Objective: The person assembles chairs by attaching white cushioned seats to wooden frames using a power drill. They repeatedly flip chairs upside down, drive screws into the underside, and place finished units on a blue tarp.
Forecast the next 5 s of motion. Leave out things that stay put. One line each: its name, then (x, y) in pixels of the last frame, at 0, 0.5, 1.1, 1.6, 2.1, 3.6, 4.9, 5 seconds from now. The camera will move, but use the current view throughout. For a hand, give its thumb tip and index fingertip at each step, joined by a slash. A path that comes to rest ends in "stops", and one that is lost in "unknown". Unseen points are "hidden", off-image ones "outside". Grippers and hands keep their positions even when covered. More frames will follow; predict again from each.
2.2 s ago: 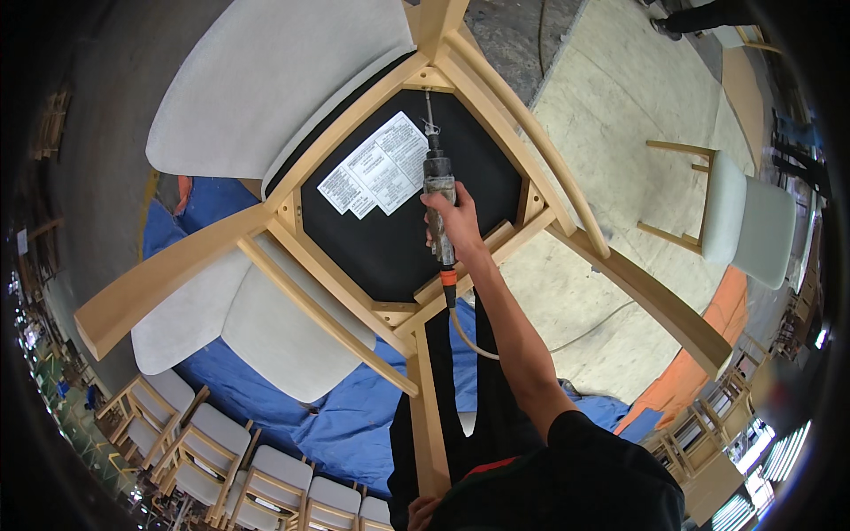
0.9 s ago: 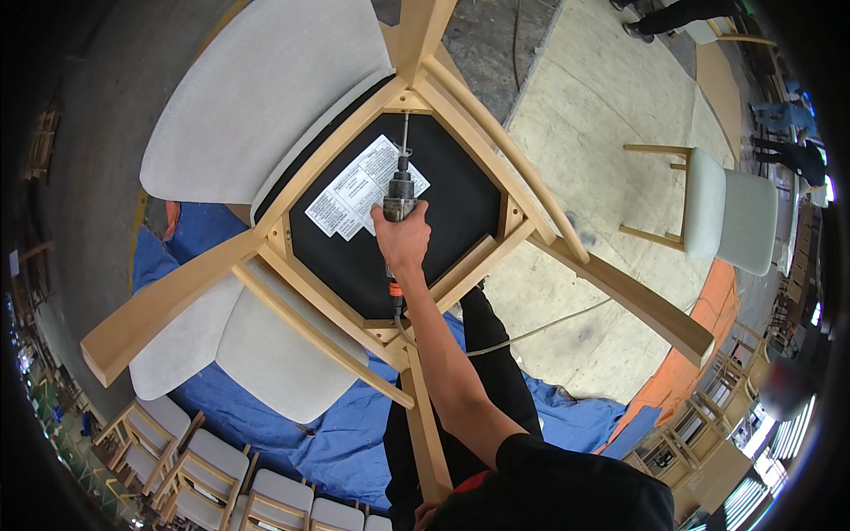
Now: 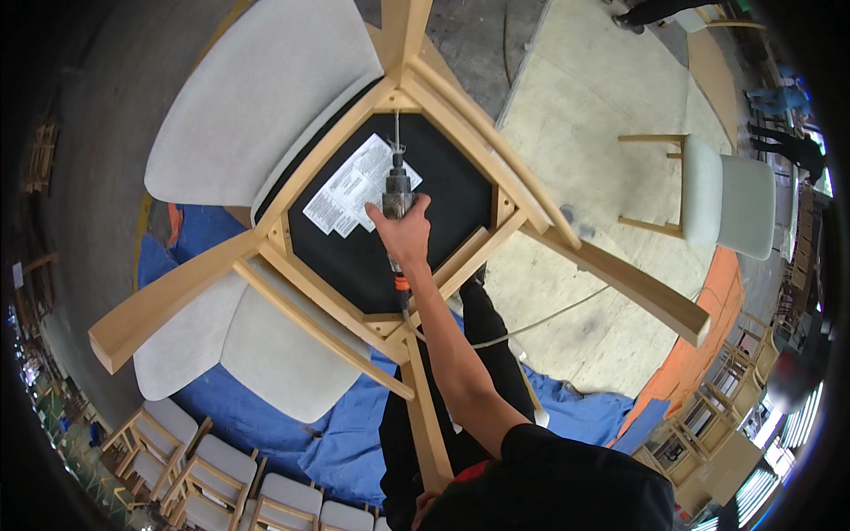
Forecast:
pneumatic power drill: (397, 206) (508, 349) (514, 339) (488, 312) (506, 306) stops
wooden chair with white cushions: hidden hidden (395, 210) (452, 242) (478, 237) (742, 304) (757, 208) (754, 205)
right hand: (372, 207)/(411, 203) (500, 377)/(506, 357) (526, 368)/(534, 352) (499, 317)/(510, 305) (509, 305)/(516, 296) (751, 383)/(752, 382) (762, 279)/(761, 289) (764, 266)/(764, 274)

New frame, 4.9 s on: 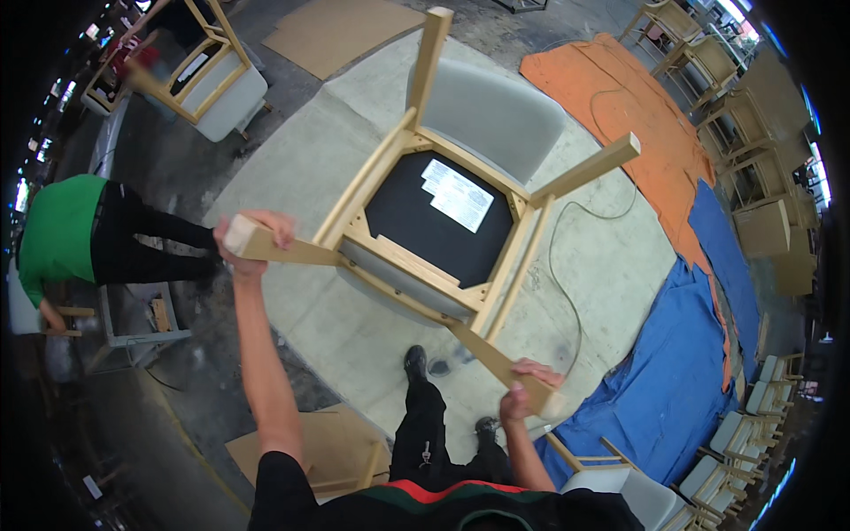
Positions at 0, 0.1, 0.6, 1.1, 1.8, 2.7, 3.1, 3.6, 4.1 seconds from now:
wooden chair with white cushions: (438, 219) (431, 225) (433, 211) (426, 213) (416, 206) stops
wooden chair with white cushions: (622, 487) (622, 487) (622, 487) (622, 487) (622, 487) (622, 487) (608, 511) outside (550, 509)
left hand: (220, 220)/(272, 248) (209, 256)/(252, 276) (218, 229)/(256, 249) (205, 224)/(233, 235) (392, 348)/(385, 344) (676, 495)/(686, 493) (652, 507)/(662, 504) outside (616, 522)/(619, 518)
right hand: (514, 381)/(534, 373) (490, 380)/(510, 369) (501, 345)/(511, 340) (447, 366)/(462, 362) (524, 435)/(534, 423) (593, 495)/(585, 496) (523, 499)/(506, 501) outside outside

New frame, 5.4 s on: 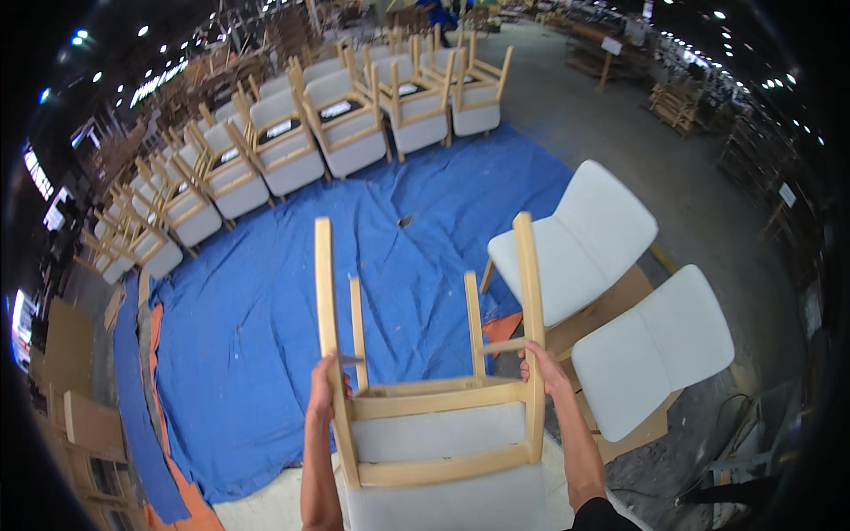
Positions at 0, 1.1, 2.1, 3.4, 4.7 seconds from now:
pneumatic power drill: hidden hidden hidden (434, 456) (656, 378)
wooden chair with white cushions: (438, 425) (655, 396) (640, 373) (589, 411) (718, 340)
left hand: (329, 353)/(343, 367) (623, 372)/(618, 360) (598, 341)/(594, 332) (572, 379)/(587, 375) (673, 320)/(682, 287)
right hand: (530, 342)/(524, 357) (664, 495)/(668, 495) (644, 446)/(643, 442) (433, 450)/(434, 462) (636, 389)/(647, 379)

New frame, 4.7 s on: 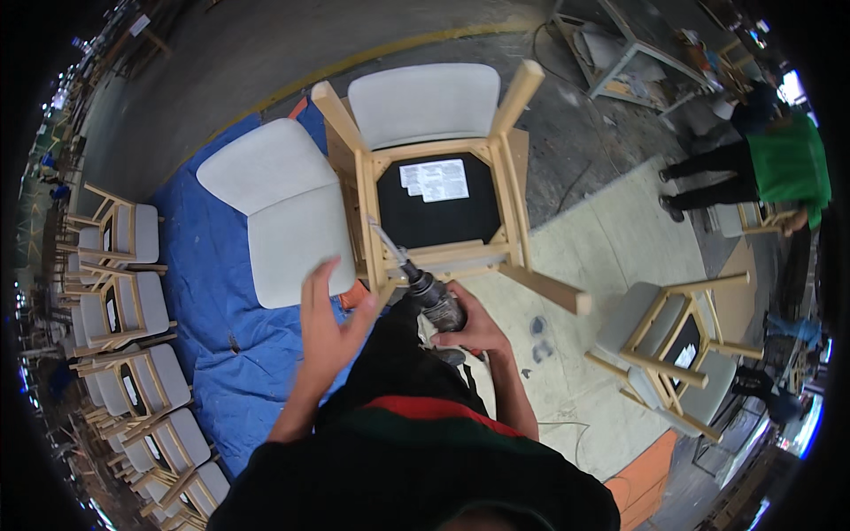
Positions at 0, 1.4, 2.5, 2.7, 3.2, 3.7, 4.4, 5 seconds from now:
pneumatic power drill: (436, 303) (423, 205) (425, 201) (425, 201) (423, 201) (455, 211) (448, 199) (450, 198)
wooden chair with white cushions: (438, 202) (438, 172) (441, 179) (442, 180) (446, 182) stops
left hand: (370, 296)/(334, 259) (373, 332)/(361, 322) (370, 339)/(358, 328) (370, 338)/(358, 327) (363, 337)/(354, 329) (353, 334)/(351, 331) (347, 350)/(353, 334) (347, 345)/(352, 336)
right hand: (435, 341)/(434, 297) (421, 218)/(434, 202) (422, 215)/(436, 197) (422, 215)/(436, 198) (420, 217)/(433, 198) (443, 205)/(451, 214) (439, 190)/(443, 201) (441, 189)/(445, 200)

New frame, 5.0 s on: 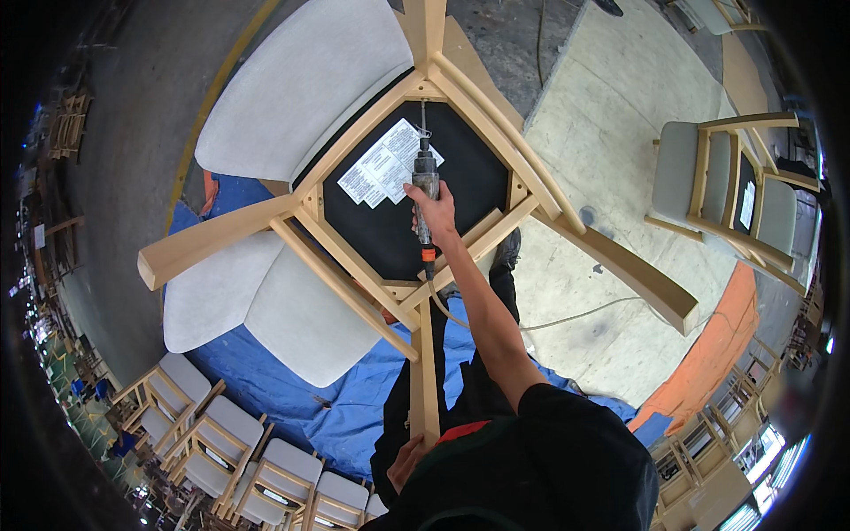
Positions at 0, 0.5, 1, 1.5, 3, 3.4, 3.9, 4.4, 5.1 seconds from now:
pneumatic power drill: (425, 186) (424, 188) (427, 184) (418, 187) (449, 278) (490, 317) (508, 308) (517, 301) (496, 304)
left hand: (431, 459)/(429, 445) (434, 459)/(431, 445) (431, 456)/(427, 439) (416, 448)/(426, 448) (331, 235)/(318, 237) (326, 220)/(300, 215) (330, 241)/(311, 214) (330, 228)/(310, 213) (305, 195)/(319, 163)
right hand: (406, 187)/(420, 191) (406, 187)/(421, 193) (409, 186)/(422, 192) (395, 182)/(421, 186) (440, 301)/(455, 280) (484, 337)/(498, 317) (504, 326)/(514, 309) (514, 319)/(523, 302) (491, 322)/(500, 305)

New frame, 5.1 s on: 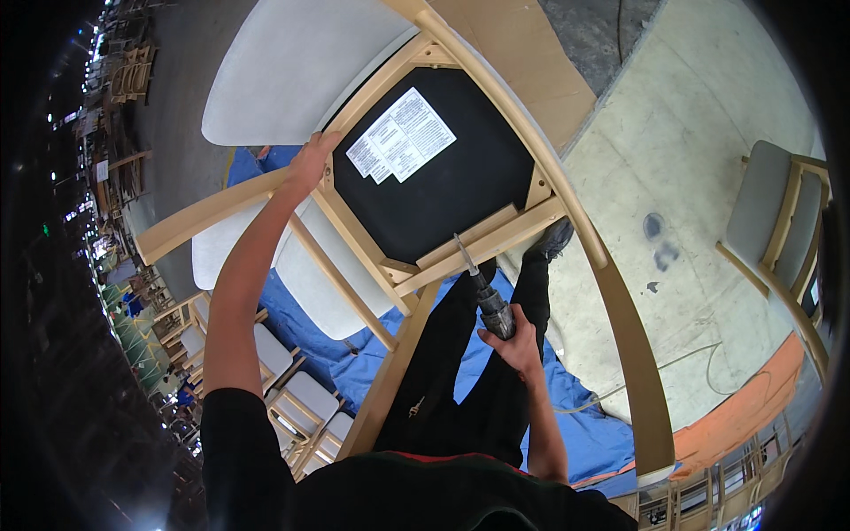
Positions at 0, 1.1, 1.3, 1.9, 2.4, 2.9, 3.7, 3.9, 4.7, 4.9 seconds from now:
pneumatic power drill: (495, 313) (483, 310) (485, 312) (481, 306) (479, 306) (487, 318) (520, 343) (519, 334) (522, 326) (515, 339)
wooden chair with white cushions: (432, 166) (429, 168) (435, 163) (435, 163) (435, 163) (435, 163) (423, 160) (415, 158) (419, 155) (422, 163)
left hand: (321, 162)/(335, 132) (330, 162)/(309, 138) (383, 152)/(355, 127) (401, 67)/(428, 70) (405, 69)/(433, 58) (461, 93)/(468, 92) (372, 296)/(365, 295) (362, 299)/(352, 296) (362, 303)/(355, 299) (366, 302)/(363, 299)
right hand: (482, 333)/(502, 315) (471, 330)/(492, 312) (473, 332)/(494, 315) (469, 328)/(491, 311) (468, 327)/(490, 312) (472, 339)/(492, 328) (508, 359)/(527, 339) (511, 349)/(528, 328) (516, 334)/(530, 325) (525, 339)/(537, 330)

